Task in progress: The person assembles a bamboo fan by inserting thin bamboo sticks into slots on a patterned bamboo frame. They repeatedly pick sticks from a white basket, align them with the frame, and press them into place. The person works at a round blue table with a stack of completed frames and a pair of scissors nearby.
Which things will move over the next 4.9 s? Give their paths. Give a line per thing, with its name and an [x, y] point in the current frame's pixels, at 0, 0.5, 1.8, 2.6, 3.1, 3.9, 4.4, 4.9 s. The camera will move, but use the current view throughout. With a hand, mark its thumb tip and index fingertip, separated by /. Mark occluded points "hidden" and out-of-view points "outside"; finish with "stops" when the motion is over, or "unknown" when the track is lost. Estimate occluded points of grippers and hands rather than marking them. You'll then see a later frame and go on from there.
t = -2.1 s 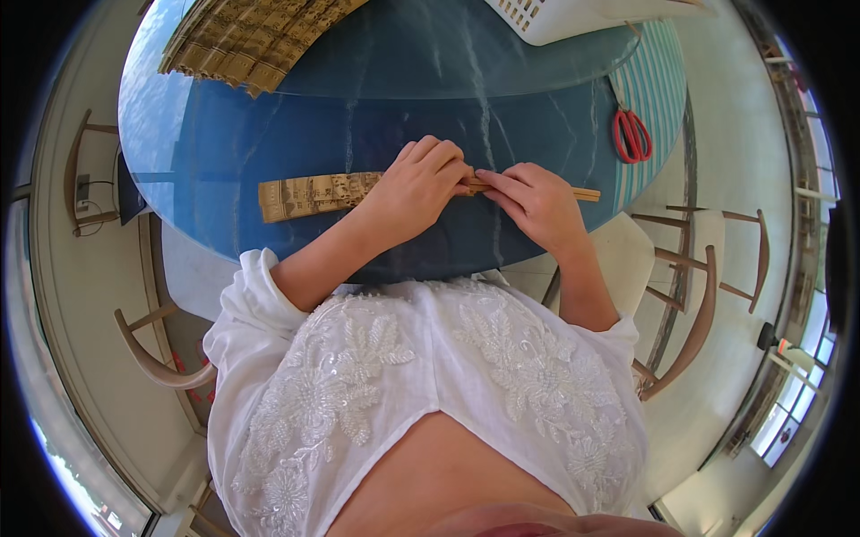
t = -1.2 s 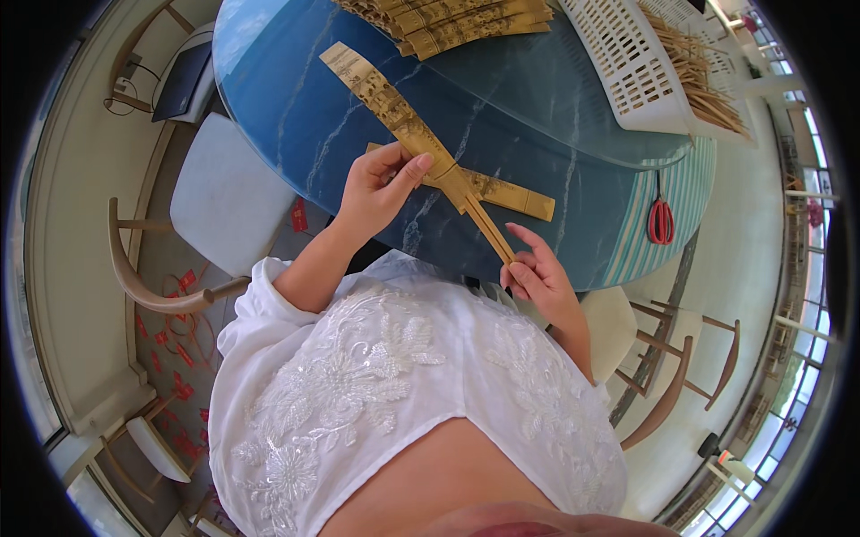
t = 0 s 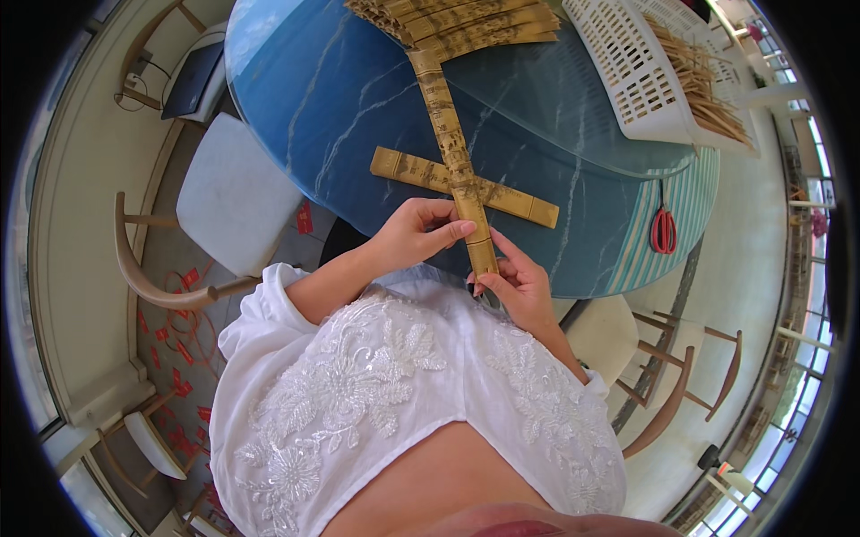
printed tan paper chopstick sleeve: [456, 150] [469, 200] outside hidden hidden hidden hidden hidden
pair of bamboo chopsticks: hidden hidden hidden hidden hidden hidden [671, 67] [539, 159]
left hand: [472, 226]/[473, 233] [393, 140]/[402, 150] outside/[351, 5] [459, 204]/[470, 175] [461, 206]/[469, 174] [452, 198]/[458, 168] [447, 177]/[450, 141] [443, 224]/[455, 222]
right hand: [480, 278]/[486, 227] [545, 271]/[540, 245] [567, 230]/[571, 212] [682, 75]/[679, 60] [636, 77]/[636, 86] [660, 47]/[661, 41] [779, 111]/[770, 97] [609, 116]/[592, 110]

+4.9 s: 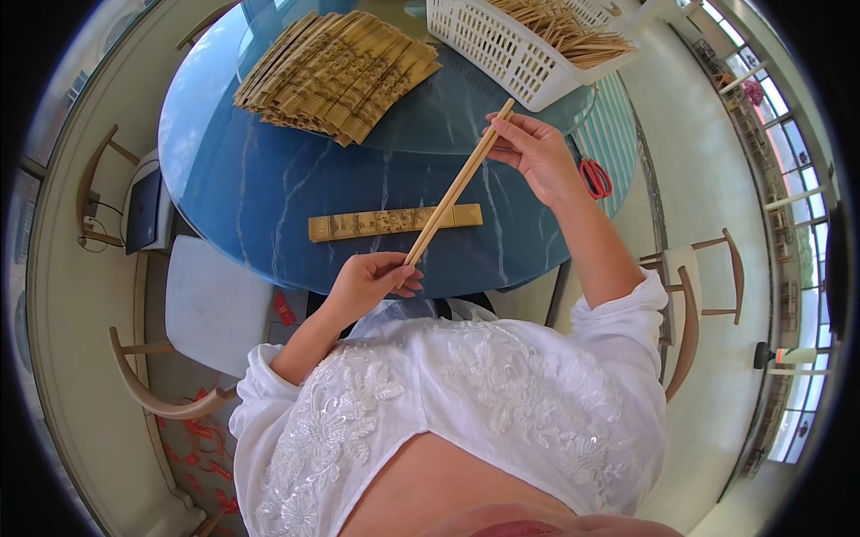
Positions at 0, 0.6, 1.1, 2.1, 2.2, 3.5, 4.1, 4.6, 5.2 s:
printed tan paper chopstick sleeve: [395, 220] [395, 220] [395, 220] [395, 220] [395, 220] [392, 215] [398, 201] [299, 182] [304, 176]
pair of bamboo chopsticks: [461, 181] [478, 175] [453, 188] [513, 241] [520, 238] [527, 221] [478, 209] [393, 229] [401, 251]
left hand: [408, 267]/[418, 262] [402, 272]/[415, 276] [414, 280]/[427, 285] [419, 270]/[428, 259] [423, 263]/[431, 252] [464, 220]/[462, 214] [419, 228]/[420, 234] [325, 203]/[333, 201] [348, 219]/[354, 221]
right hand: [500, 119]/[487, 121] [472, 233]/[452, 219] [433, 274]/[409, 265] [497, 257]/[474, 240] [505, 250]/[485, 230] [511, 229]/[500, 213] [468, 220]/[467, 195] [467, 272]/[446, 252] [448, 296]/[432, 295]

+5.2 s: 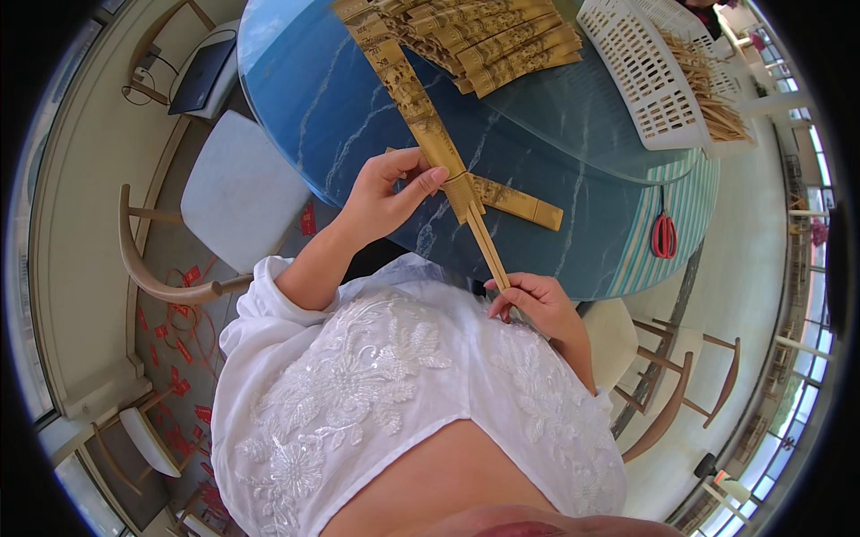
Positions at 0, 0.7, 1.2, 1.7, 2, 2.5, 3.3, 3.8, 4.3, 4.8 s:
printed tan paper chopstick sleeve: [415, 105] [465, 149] [440, 177] [490, 154] outside outside hidden hidden hidden hidden
pair of bamboo chopsticks: hidden hidden hidden hidden hidden hidden hidden hidden [680, 62] [705, 70]
left hand: [444, 173]/[446, 176] [481, 236]/[481, 237] [459, 181]/[468, 174] [380, 108]/[394, 120] [380, 6]/[396, 9] [404, 6]/outside [474, 210]/[493, 179] stops
right hand: [504, 293]/[487, 283] [496, 274]/[487, 245] [525, 270]/[518, 247] [597, 242]/[589, 229] [584, 238]/[576, 228] [623, 223]/[618, 207] [651, 78]/[645, 86] [661, 88]/[653, 94] [666, 88]/[665, 91] [705, 98]/[702, 101]

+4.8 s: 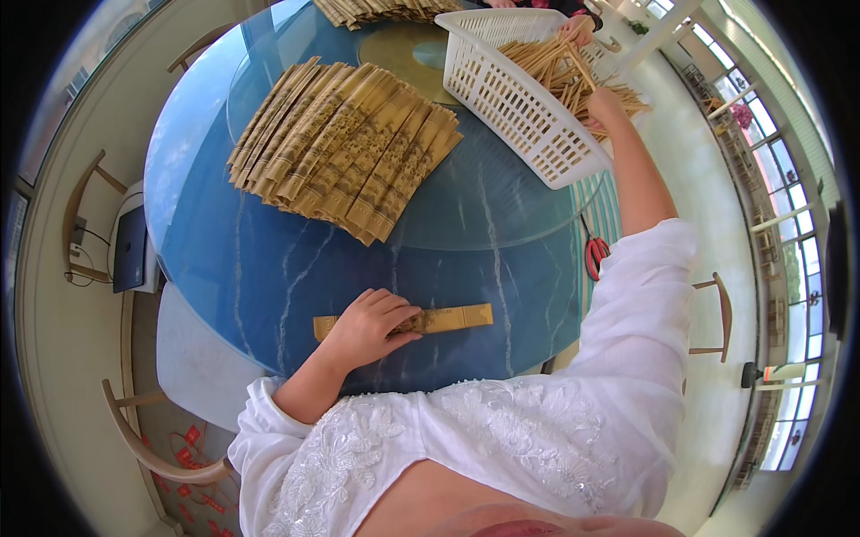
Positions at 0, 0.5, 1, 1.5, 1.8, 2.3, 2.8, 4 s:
printed tan paper chopstick sleeve: [410, 321] [410, 321] [410, 321] [410, 321] [410, 321] [410, 321] [393, 316] [396, 320]
pair of bamboo chopsticks: [583, 70] [646, 148] [440, 305] [423, 338] [428, 338] [506, 313] [531, 322] [522, 320]
left hand: [416, 336]/[417, 311] [419, 333]/[418, 308] [409, 308]/[427, 282] [382, 331]/[397, 308] [396, 332]/[407, 316] [454, 339]/[456, 326] [471, 314]/[475, 302] [481, 320]/[479, 313]
right hand: [592, 99]/[590, 102] [661, 200]/[648, 195] [515, 363]/[491, 365] [492, 390]/[468, 387] [486, 388]/[474, 360] [536, 349]/[528, 328] [563, 342]/[555, 327] [545, 330]/[529, 317]

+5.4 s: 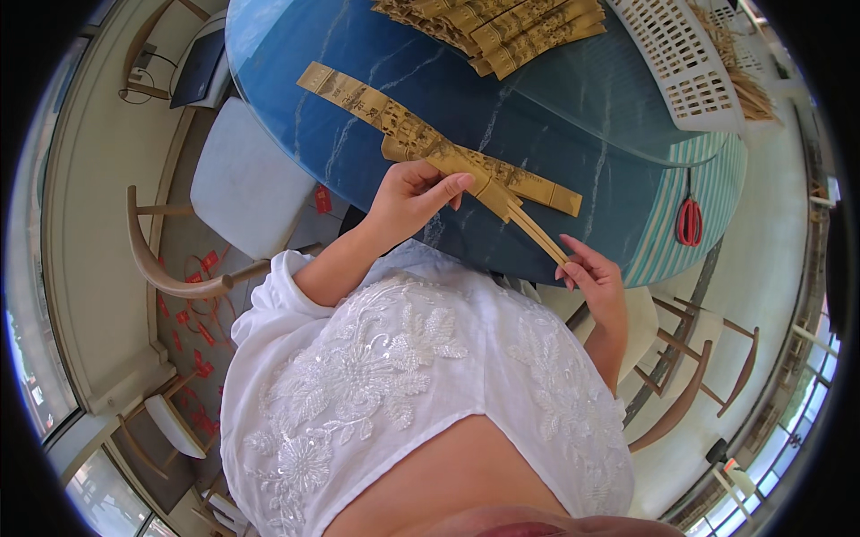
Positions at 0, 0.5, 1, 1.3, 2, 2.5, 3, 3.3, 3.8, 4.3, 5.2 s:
printed tan paper chopstick sleeve: [415, 136] [429, 151] [443, 150] [446, 152] [465, 162] [486, 189] [487, 53] outside outside hidden hidden
pair of bamboo chopsticks: [521, 219] [531, 253] [522, 271] [528, 268] hidden hidden hidden hidden hidden hidden hidden
left hand: [469, 182]/[472, 187] [485, 213]/[483, 221] [487, 222]/[484, 231] [487, 211]/[488, 221] [502, 225]/[499, 235] [386, 115]/[398, 127] [340, 62]/[351, 70] outside outside/[353, 2] [469, 193]/[484, 162] [477, 191]/[491, 169]
right hand: [566, 265]/[561, 236] [542, 268]/[532, 241] [530, 286]/[522, 261] [533, 282]/[531, 249] [527, 268]/[521, 237] [566, 264]/[560, 240] [595, 223]/[592, 205] [585, 222]/[581, 207] [590, 221]/[584, 206] [693, 135]/[697, 116] [690, 63]/[686, 73]

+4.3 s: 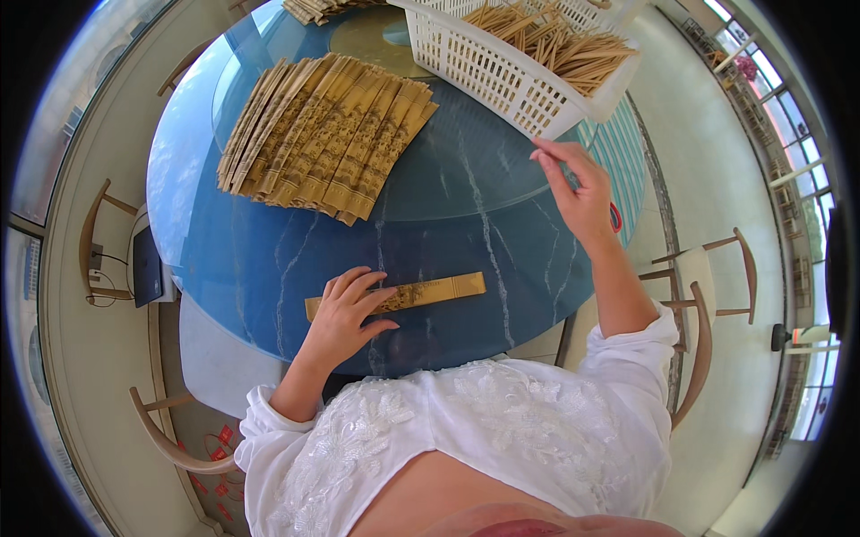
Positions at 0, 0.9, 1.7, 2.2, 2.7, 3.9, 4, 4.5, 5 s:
pair of bamboo chopsticks: hidden hidden [549, 50] [458, 229] [423, 310] [456, 286] [489, 300] [561, 270] [535, 297]
left hand: [390, 320]/[388, 291] [397, 314]/[397, 293] [400, 312]/[398, 292] [370, 290]/[369, 266] [367, 310]/[378, 293] [346, 313]/[359, 300] [378, 313]/[393, 302] [461, 303]/[471, 289] [461, 297]/[468, 281]
right hand: [542, 158]/[535, 140] [528, 72]/[531, 83] [563, 58]/[570, 65] [521, 258]/[511, 262] [490, 326]/[475, 317] [534, 309]/[529, 273] [528, 313]/[511, 272] [567, 295]/[560, 287] [541, 307]/[533, 286]

